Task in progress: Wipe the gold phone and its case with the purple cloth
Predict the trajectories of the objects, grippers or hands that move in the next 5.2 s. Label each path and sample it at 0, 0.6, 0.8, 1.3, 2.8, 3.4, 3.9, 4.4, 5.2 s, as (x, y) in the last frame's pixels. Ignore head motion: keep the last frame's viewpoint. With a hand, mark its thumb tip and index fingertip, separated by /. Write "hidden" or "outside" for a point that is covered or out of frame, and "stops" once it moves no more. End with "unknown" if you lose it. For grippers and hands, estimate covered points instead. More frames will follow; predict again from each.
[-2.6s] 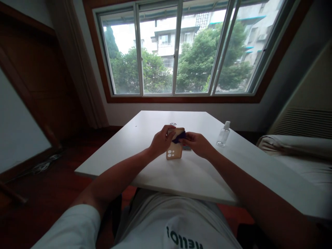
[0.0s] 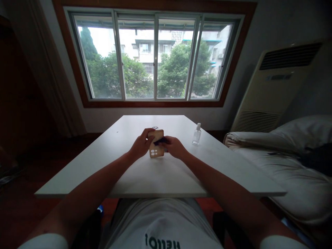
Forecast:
purple cloth: (161, 141) (161, 144) (161, 145) (165, 134) (166, 144) (167, 138) (163, 140) (163, 139) (170, 130)
left hand: (154, 136)/(154, 131) (155, 138)/(156, 131) (154, 138)/(156, 131) (156, 140)/(155, 131) (153, 136)/(152, 138) (152, 135)/(150, 139) (155, 145)/(153, 148) (158, 144)/(158, 146) (155, 139)/(154, 145)
right hand: (160, 144)/(159, 142) (162, 148)/(159, 146) (161, 150)/(158, 148) (164, 137)/(162, 134) (166, 148)/(163, 146) (165, 139)/(163, 135) (164, 143)/(160, 140) (163, 142)/(160, 138) (171, 133)/(168, 128)

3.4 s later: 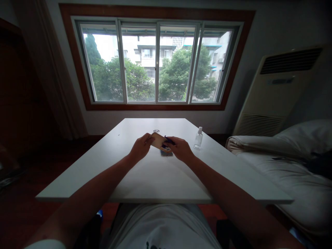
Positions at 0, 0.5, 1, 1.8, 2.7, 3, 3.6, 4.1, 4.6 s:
gold phone case: (160, 142) (160, 149) (160, 147) (161, 143) (162, 138) (161, 140) (162, 151) (161, 150) (161, 142)
purple cloth: (168, 142) (165, 144) (164, 143) (172, 134) (163, 144) (166, 142) (170, 135) (166, 143) (167, 136)
left hand: (153, 139)/(152, 143) (156, 149)/(155, 152) (160, 148)/(160, 150) (157, 143)/(155, 149) (156, 140)/(156, 145) (158, 143)/(158, 145) (164, 152)/(162, 153) (161, 152)/(160, 153) (160, 147)/(159, 151)
right hand: (166, 143)/(164, 139) (166, 148)/(162, 144) (165, 147)/(162, 142) (173, 138)/(169, 132) (162, 144)/(160, 143) (164, 141)/(163, 140) (168, 137)/(168, 136) (163, 147)/(161, 147) (167, 139)/(166, 136)

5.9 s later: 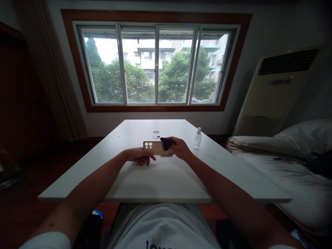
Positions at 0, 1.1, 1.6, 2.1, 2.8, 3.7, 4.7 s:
purple cloth: (167, 143) (152, 151) (161, 149) (167, 149) (169, 148) (163, 148) (163, 150)
right hand: (171, 145)/(164, 141) (156, 151)/(153, 147) (165, 149)/(163, 149) (167, 149)/(163, 145) (170, 150)/(168, 148) (164, 150)/(161, 145) (182, 144)/(186, 141)

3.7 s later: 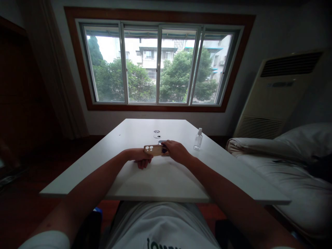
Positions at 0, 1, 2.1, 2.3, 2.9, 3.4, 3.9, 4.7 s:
gold phone case: (157, 150) (159, 151) (158, 151) (159, 151) (160, 147) (161, 139) (161, 138) (164, 142)
purple cloth: (164, 148) (164, 149) (164, 150) (164, 148) (173, 144) (175, 134) (171, 137) (173, 134)
left hand: (155, 158)/(150, 163) (156, 156)/(150, 162) (156, 156)/(151, 161) (156, 156)/(151, 162) (157, 153)/(152, 159) (160, 146)/(156, 153) (161, 146)/(158, 154) (159, 144)/(158, 143)
right hand: (165, 149)/(162, 144) (183, 144)/(187, 141) (163, 147)/(161, 143) (164, 149)/(160, 145) (172, 144)/(170, 141) (174, 135)/(174, 131) (172, 135)/(169, 137) (171, 136)/(170, 133)

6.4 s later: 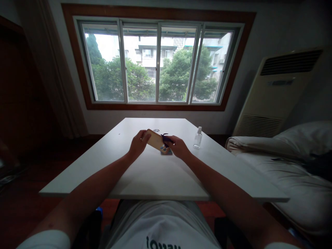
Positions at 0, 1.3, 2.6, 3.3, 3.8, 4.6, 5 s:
gold phone case: (157, 141) (160, 152) (158, 146) (157, 147) (155, 143) (156, 148) (157, 147)
purple cloth: (167, 140) (167, 146) (168, 133) (167, 139) (164, 139) stops
left hand: (149, 135)/(148, 133) (158, 148)/(155, 151) (156, 142)/(151, 149) (157, 142)/(155, 146) (153, 137)/(153, 142) (156, 139)/(157, 136) (156, 140)/(158, 136)
right hand: (167, 142)/(163, 138) (168, 147)/(164, 146) (171, 136)/(169, 132) (167, 139)/(166, 132) (165, 138)/(164, 133) (164, 140)/(163, 135) (163, 142)/(161, 139)

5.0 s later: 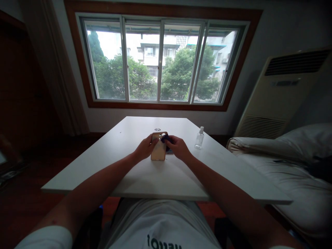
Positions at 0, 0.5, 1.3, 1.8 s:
purple cloth: (166, 140) (164, 147) stops
right hand: (165, 141)/(163, 139) (163, 147)/(161, 145) stops

